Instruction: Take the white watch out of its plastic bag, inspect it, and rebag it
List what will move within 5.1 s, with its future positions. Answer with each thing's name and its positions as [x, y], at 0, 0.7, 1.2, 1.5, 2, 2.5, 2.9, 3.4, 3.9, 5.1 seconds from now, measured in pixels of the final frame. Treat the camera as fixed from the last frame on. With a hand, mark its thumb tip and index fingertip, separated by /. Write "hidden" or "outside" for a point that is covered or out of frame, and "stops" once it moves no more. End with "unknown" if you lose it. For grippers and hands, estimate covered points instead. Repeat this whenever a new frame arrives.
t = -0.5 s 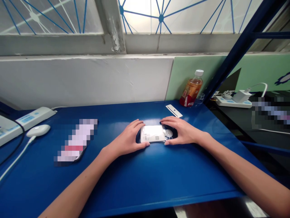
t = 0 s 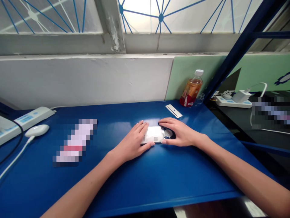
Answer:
white watch: [167, 133] [166, 134] [166, 134] [165, 134] [164, 132] [167, 131] [169, 130] [174, 130] [182, 125] [157, 117]
clear plastic bag with white label: [155, 134] [154, 135] [155, 135] [154, 135] [154, 134] [155, 134] [155, 134] [155, 135] [156, 136] [146, 131]
left hand: [154, 144]/[151, 126] [154, 143]/[152, 128] [152, 144]/[152, 128] [153, 143]/[150, 125] [153, 142]/[151, 128] [154, 143]/[152, 127] [154, 143]/[151, 125] [155, 144]/[151, 128] [155, 144]/[150, 126] [162, 123]/[173, 129]
right hand: [162, 144]/[158, 126] [161, 132]/[154, 128] [164, 133]/[155, 126] [167, 133]/[165, 134] [167, 135]/[159, 130] [168, 135]/[163, 131] [172, 135]/[167, 126] [172, 136]/[169, 131] [180, 118]/[182, 121] [155, 103]/[143, 104]

